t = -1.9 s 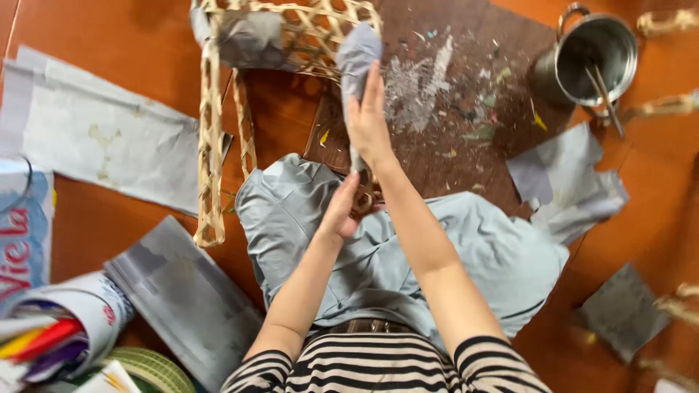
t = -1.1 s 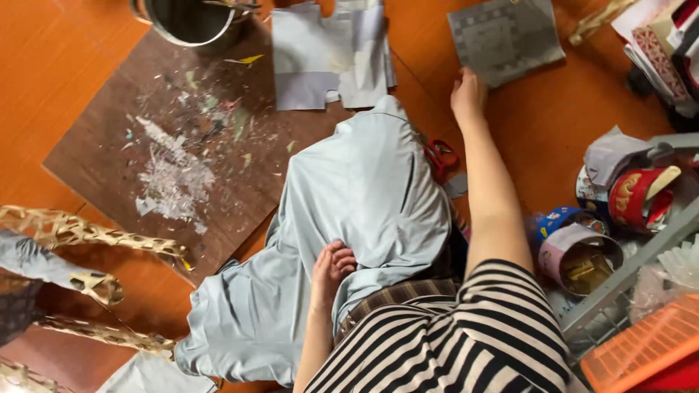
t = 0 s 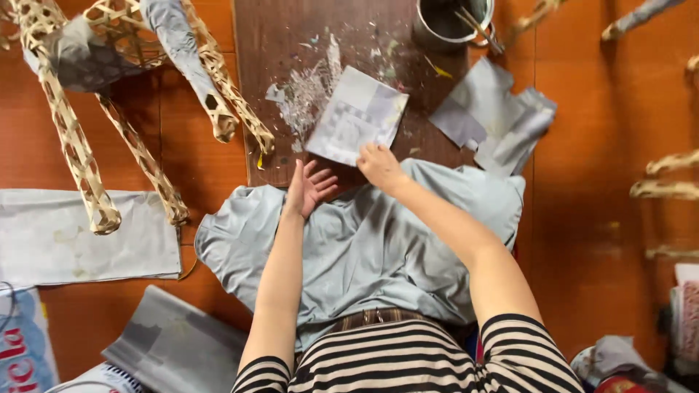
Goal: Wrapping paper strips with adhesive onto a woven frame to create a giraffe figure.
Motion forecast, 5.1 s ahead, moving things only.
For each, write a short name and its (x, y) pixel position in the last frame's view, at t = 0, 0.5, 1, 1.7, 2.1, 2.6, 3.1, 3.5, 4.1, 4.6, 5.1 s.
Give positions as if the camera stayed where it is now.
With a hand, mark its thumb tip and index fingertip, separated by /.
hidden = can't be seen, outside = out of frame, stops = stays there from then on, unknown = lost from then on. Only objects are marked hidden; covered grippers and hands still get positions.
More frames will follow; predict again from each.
stack of gray patterned paper: (358, 116) (342, 115) (341, 115) (333, 104) (329, 106) (327, 108) (321, 114) (317, 112) (324, 112) (327, 110) (330, 113)
long glue brush: (472, 22) (472, 22) (472, 22) outside (454, 0) (407, 58) (347, 100) (277, 122) (360, 146) (300, 107) (342, 118)
left hand: (296, 160)/(318, 156) (325, 160)/(316, 160) (319, 155)/(318, 148) (319, 153)/(316, 150) (315, 154)/(313, 150) (316, 155)/(315, 154) (317, 154)/(318, 153) (316, 154)/(321, 153) (323, 155)/(326, 151) stops
right hand: (362, 165)/(365, 163) (369, 167)/(357, 158) (403, 97)/(399, 83) (502, 16)/outside (474, 49)/(472, 42) (432, 106)/(425, 97) (393, 136)/(383, 115) (336, 150)/(321, 134) (403, 186)/(397, 167) (347, 141)/(335, 119) (384, 162)/(366, 137)

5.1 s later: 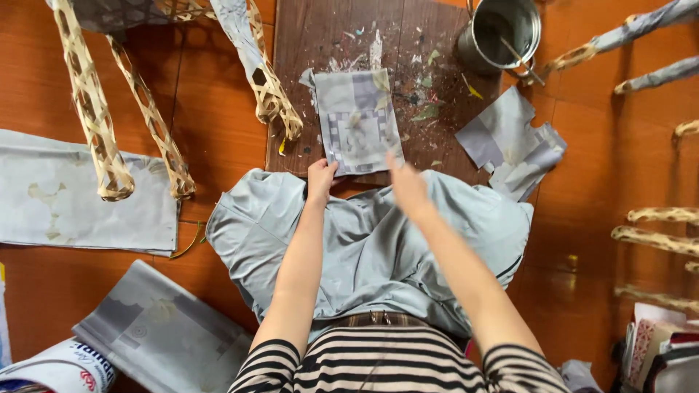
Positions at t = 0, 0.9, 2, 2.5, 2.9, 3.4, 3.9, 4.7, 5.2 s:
woven bamboo giraffe frame: (142, 38) (142, 38) (142, 38) (142, 38) outside (151, 27) (250, 51) (273, 30) (274, 37)
stack of gray patterned paper: (358, 120) (352, 119) (330, 160) (311, 113) stops
gray patterned paper sheet: hidden hidden (341, 133) (394, 177) (479, 145) (439, 193) (420, 249) (315, 130) (314, 143)
long glue brush: (382, 131) (341, 102) (513, 56) stops
left hand: (337, 160)/(341, 159) (336, 165)/(333, 163) (332, 161)/(314, 157) (110, 171)/(89, 167) (57, 64)/(78, 62) (337, 78)/(337, 76) (346, 190)/(366, 194) (270, 107)/(256, 100) (287, 89)/(272, 65)
right hand: (401, 178)/(389, 150) (357, 119)/(352, 103) (350, 193)/(358, 162) (440, 198)/(435, 190) (474, 191)/(480, 184) (427, 235)/(414, 223) (365, 214)/(341, 214) (261, 62)/(281, 56) (270, 59)/(270, 52)

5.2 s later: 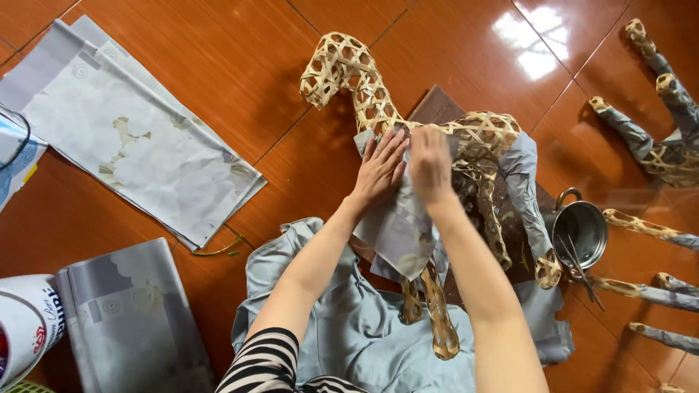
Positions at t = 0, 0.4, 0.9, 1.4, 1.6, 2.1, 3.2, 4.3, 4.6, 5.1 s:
woven bamboo giraffe frame: (453, 144) (439, 144) (435, 133) (432, 128) (432, 127) (433, 127) (429, 110) (466, 102) (519, 33) (353, 20)
gray patterned paper sheet: (399, 218) (395, 222) (400, 210) (404, 185) (407, 187) (406, 187) (405, 194) (454, 146) (454, 146) hidden
left hand: (402, 162)/(405, 139) (403, 156)/(409, 134) (411, 156)/(391, 130) (406, 155)/(384, 125) (403, 153)/(383, 125) (397, 153)/(377, 124) (375, 168)/(366, 141) (392, 225)/(388, 204) (403, 232)/(420, 174) (376, 147)/(374, 144)
right hand: (414, 138)/(414, 132) (399, 190)/(410, 170) (397, 171)/(400, 159) (426, 218)/(427, 209) (443, 215)/(406, 222) (424, 179)/(406, 167) (380, 229)/(392, 199) (482, 278)/(462, 229) (524, 277)/(498, 240) (403, 281)/(399, 271)

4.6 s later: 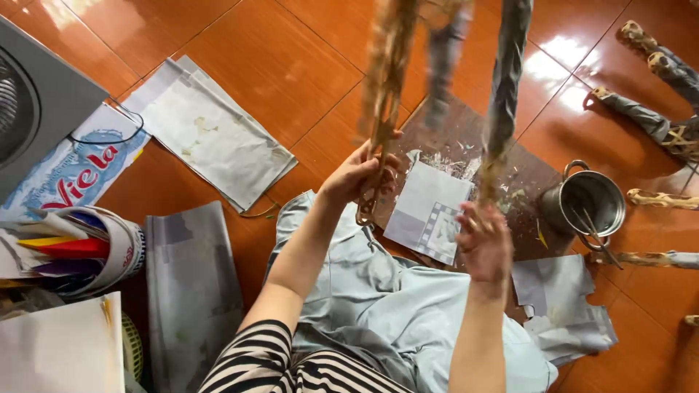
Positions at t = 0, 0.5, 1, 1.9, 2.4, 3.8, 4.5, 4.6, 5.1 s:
woven bamboo giraffe frame: (437, 44) (374, 75) (365, 83) stops
long glue brush: (590, 227) (590, 227) (590, 227) (590, 227) (590, 227) (543, 223) (518, 239) (480, 255) (433, 196)
left hand: (375, 156)/(392, 131) (385, 147)/(387, 150) (395, 231)/(399, 234) (390, 237)/(386, 231) (385, 231)/(381, 228) (379, 225)/(381, 221) (390, 228)/(396, 224) (392, 231)/(399, 227) (393, 232)/(396, 233)
right hand: (496, 214)/(478, 195) (430, 280)/(427, 273) (422, 271)/(420, 271) (420, 240)/(428, 234) (542, 259)/(564, 253) (535, 245)/(537, 244) (519, 280)/(512, 271) (485, 299)/(477, 292) (431, 236)/(431, 219)

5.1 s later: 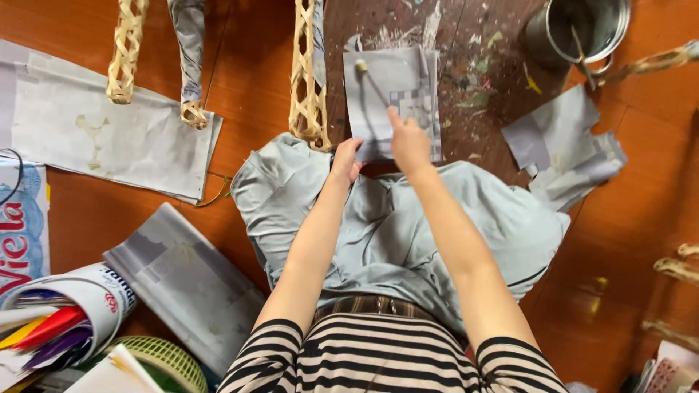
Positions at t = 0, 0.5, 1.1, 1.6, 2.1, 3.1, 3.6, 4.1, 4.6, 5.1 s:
woven bamboo giraffe frame: (218, 27) (218, 27) (218, 27) (218, 27) (218, 27) (218, 27) (218, 27) outside outside outside
stack of gray patterned paper: (391, 104) (398, 95) (393, 102) (393, 102) (391, 106) (386, 109) (383, 120) (366, 100) stops
gray patterned paper sheet: hidden hidden hidden hidden hidden hidden hidden (368, 120) (371, 220) (371, 215)
long glue brush: (377, 90) (445, 152) (422, 84) (424, 98) (373, 120) (557, 67) (562, 49) stops
left hand: (361, 138)/(364, 138) (357, 127)/(363, 125) (354, 135)/(358, 134) (356, 134)/(362, 133) (362, 122)/(370, 121) (362, 127)/(371, 126) (358, 128)/(363, 134) (235, 67)/(284, 62) (343, 82)/(319, 50) (365, 213)/(368, 181)
right hand: (398, 131)/(391, 111) (452, 198)/(447, 178) (422, 127)/(423, 102) (424, 132)/(421, 107) (404, 144)/(395, 132) (547, 78)/(539, 74) (461, 116)/(455, 105) (408, 141)/(405, 139) (401, 252)/(384, 246) (386, 205)/(388, 191)

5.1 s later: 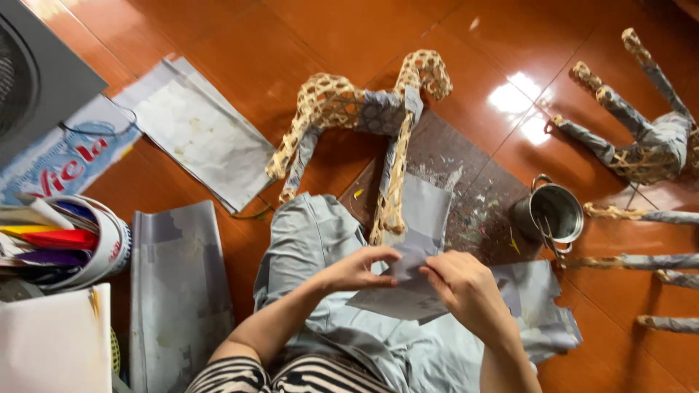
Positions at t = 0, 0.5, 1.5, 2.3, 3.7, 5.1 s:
gray patterned paper sheet: (404, 284) (441, 268) (401, 214) (385, 177) (376, 170) (391, 132)
left hand: (394, 285)/(403, 263) (384, 269)/(387, 261) (356, 187)/(355, 184) (344, 180)/(344, 182) (400, 162)/(392, 142) (370, 178)/(380, 182)
right hand: (426, 273)/(430, 265) (487, 268)/(494, 263) (444, 178)/(445, 178) (412, 123)/(417, 133) (367, 185)/(385, 169) (362, 159)/(374, 144)

